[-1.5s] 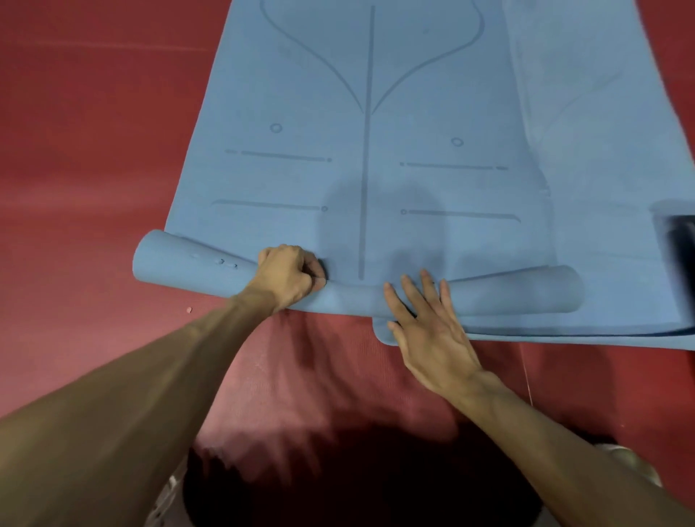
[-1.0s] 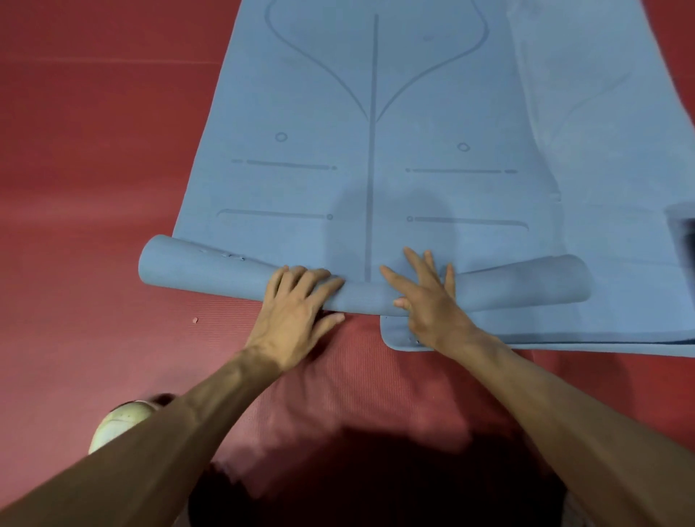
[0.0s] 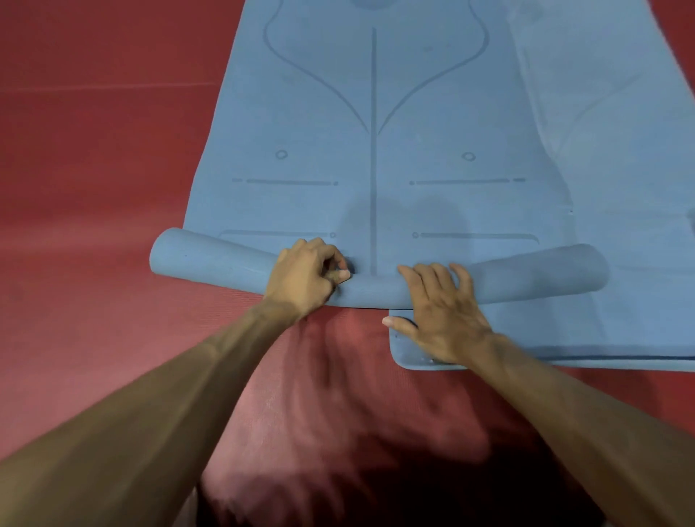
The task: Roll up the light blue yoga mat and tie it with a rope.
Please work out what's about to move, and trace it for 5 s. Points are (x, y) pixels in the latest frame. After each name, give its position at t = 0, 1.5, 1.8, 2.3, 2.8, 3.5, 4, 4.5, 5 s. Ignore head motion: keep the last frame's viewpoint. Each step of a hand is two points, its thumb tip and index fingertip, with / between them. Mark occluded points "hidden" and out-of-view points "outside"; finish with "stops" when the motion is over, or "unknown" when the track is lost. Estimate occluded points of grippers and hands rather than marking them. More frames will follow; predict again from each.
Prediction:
light blue yoga mat with alignment lines: (374, 176) (377, 144) (376, 144) (375, 185) (373, 207) (377, 188) (380, 182) (381, 158) (379, 135)
left hand: (346, 267)/(343, 269) (352, 258)/(343, 220) (337, 260)/(348, 223) (347, 357)/(339, 307) (344, 358)/(342, 334) (340, 269)/(330, 277) (362, 297)/(349, 262) (366, 260)/(354, 243) (365, 221)/(358, 228)
right hand: (385, 317)/(405, 277) (382, 283)/(394, 225) (405, 267)/(399, 228) (432, 369)/(413, 325) (406, 390)/(404, 333) (406, 289)/(424, 286) (402, 246)/(423, 260) (419, 237)/(422, 246) (395, 279)/(426, 222)

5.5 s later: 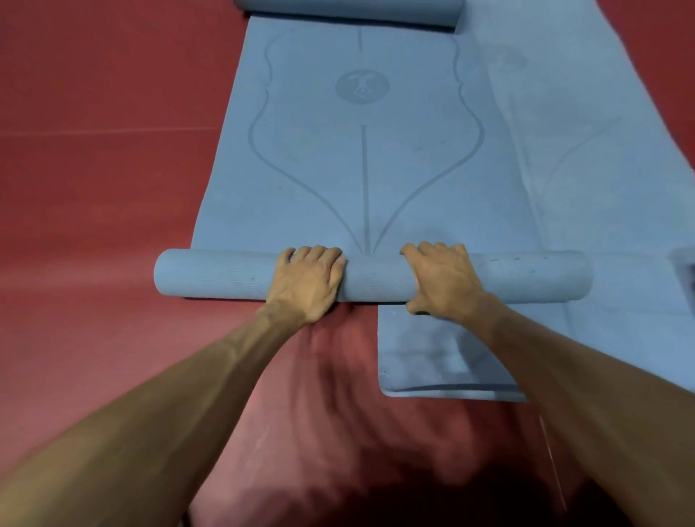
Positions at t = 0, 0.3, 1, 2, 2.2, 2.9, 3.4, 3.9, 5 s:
light blue yoga mat with alignment lines: (366, 168) (363, 166) (364, 223) (365, 200) (365, 200) (361, 209) (359, 217) (360, 204) (357, 238)
left hand: (341, 261)/(338, 256) (325, 309)/(324, 275) (332, 381)/(328, 355) (323, 282)/(316, 299) (328, 297)/(323, 291) (321, 349)/(314, 310) (337, 362)/(323, 327) (331, 294)/(324, 305) (329, 389)/(310, 360)
right hand: (416, 300)/(408, 258) (417, 326)/(406, 283) (407, 421)/(403, 341) (389, 368)/(398, 290) (395, 349)/(397, 287) (401, 375)/(390, 314) (391, 396)/(400, 326) (383, 373)/(406, 306) (393, 415)/(395, 349)

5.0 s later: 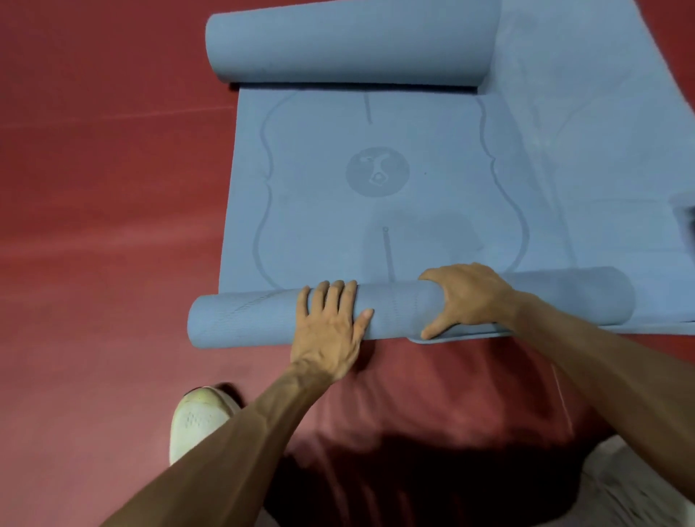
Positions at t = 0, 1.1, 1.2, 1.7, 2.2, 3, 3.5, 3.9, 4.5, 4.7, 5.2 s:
light blue yoga mat with alignment lines: (382, 187) (380, 163) (381, 162) (377, 155) (378, 143) (375, 189) (373, 197) (370, 189) (369, 179) (368, 174) (369, 227)
left hand: (363, 312)/(344, 295) (350, 243)/(346, 255) (352, 254)/(344, 247) (356, 239)/(347, 233) (355, 197)/(351, 213) (342, 281)/(330, 260) (341, 283)/(330, 278) (337, 242)/(329, 261) (340, 230)/(329, 252) (341, 240)/(333, 233) (346, 305)/(331, 278)
right hand: (417, 333)/(417, 285) (399, 272)/(423, 244) (397, 262)/(418, 235) (408, 223)/(424, 234) (404, 270)/(414, 204) (402, 316)/(400, 261) (400, 322)/(394, 267) (399, 299)/(414, 256) (394, 296)/(402, 229) (394, 284)/(399, 227) (397, 331)/(399, 292)

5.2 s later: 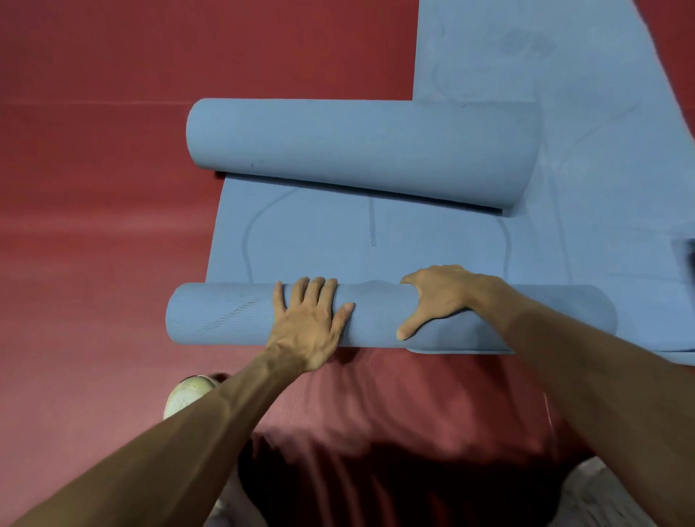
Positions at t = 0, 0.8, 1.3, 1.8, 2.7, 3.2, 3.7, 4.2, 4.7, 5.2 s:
light blue yoga mat with alignment lines: (375, 231) (376, 216) (375, 208) (376, 206) (374, 235) (373, 231) (377, 251) (372, 271) (377, 245) (377, 227)
left hand: (348, 305)/(333, 278) (348, 255)/(340, 267) (341, 236)/(332, 260) (360, 275)/(349, 240) (352, 261)/(348, 268) (339, 233)/(337, 253) (345, 275)/(329, 261) (347, 288)/(331, 265) (345, 278)/(334, 259) (344, 226)/(338, 225)
right hand: (394, 335)/(399, 297) (395, 310)/(411, 270) (402, 322)/(410, 252) (401, 300)/(401, 245) (400, 286)/(410, 256) (405, 326)/(407, 249) (404, 317)/(399, 250) (382, 284)/(396, 263) (385, 261)/(404, 225) (405, 217)/(417, 191)

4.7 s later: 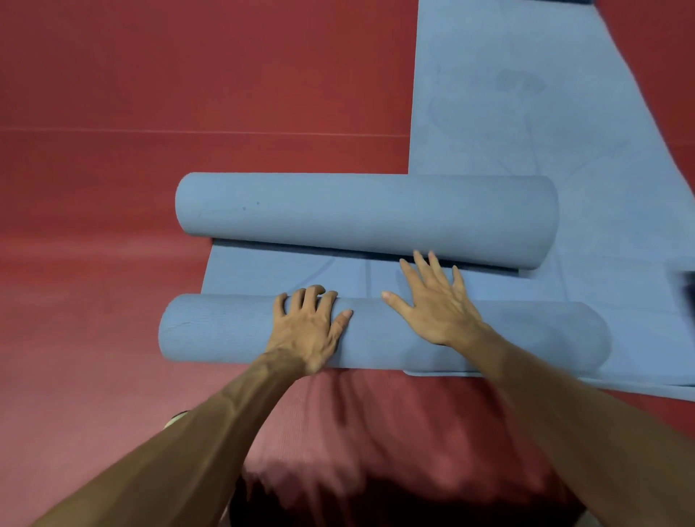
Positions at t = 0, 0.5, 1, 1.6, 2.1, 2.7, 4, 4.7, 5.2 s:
light blue yoga mat with alignment lines: (377, 277) (376, 258) (377, 247) (376, 243) (379, 285) (375, 276) (368, 234) (385, 290) (387, 302)
left hand: (345, 311)/(334, 290) (344, 257)/(338, 255) (340, 231)/(334, 216) (336, 230)/(327, 214) (339, 290)/(323, 282) (340, 292)/(327, 279) (337, 204)/(331, 206) (346, 289)/(330, 273) (352, 300)/(334, 291)
right hand: (385, 293)/(404, 256) (405, 248)/(416, 223) (393, 258)/(400, 251) (394, 328)/(389, 255) (398, 339)/(386, 278) (370, 301)/(381, 252) (392, 308)/(380, 225) (401, 351)/(383, 277) (378, 326)/(386, 279)

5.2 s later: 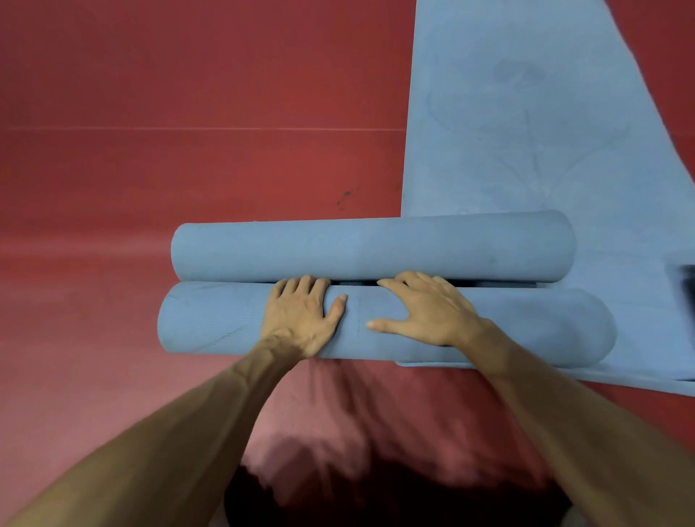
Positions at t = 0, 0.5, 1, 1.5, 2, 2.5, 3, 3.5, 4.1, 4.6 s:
light blue yoga mat with alignment lines: (378, 299) (374, 278) (366, 259) (372, 252) (377, 306) (381, 300) (378, 273) (377, 262) (386, 313) (384, 294)
left hand: (342, 297)/(327, 288) (341, 261)/(326, 257) (333, 220)/(327, 218) (332, 225)/(324, 211) (327, 307)/(315, 296) (333, 292)/(321, 276) (336, 230)/(324, 220) (328, 226)/(324, 210) (329, 305)/(324, 273) (335, 261)/(331, 241)
right hand: (369, 323)/(378, 275) (374, 276)/(391, 265) (370, 278)/(390, 246) (387, 310)/(376, 236) (391, 365)/(378, 297) (366, 332)/(376, 262) (368, 306)/(386, 254) (394, 307)/(380, 233) (401, 360)/(385, 285) (394, 327)/(407, 274)

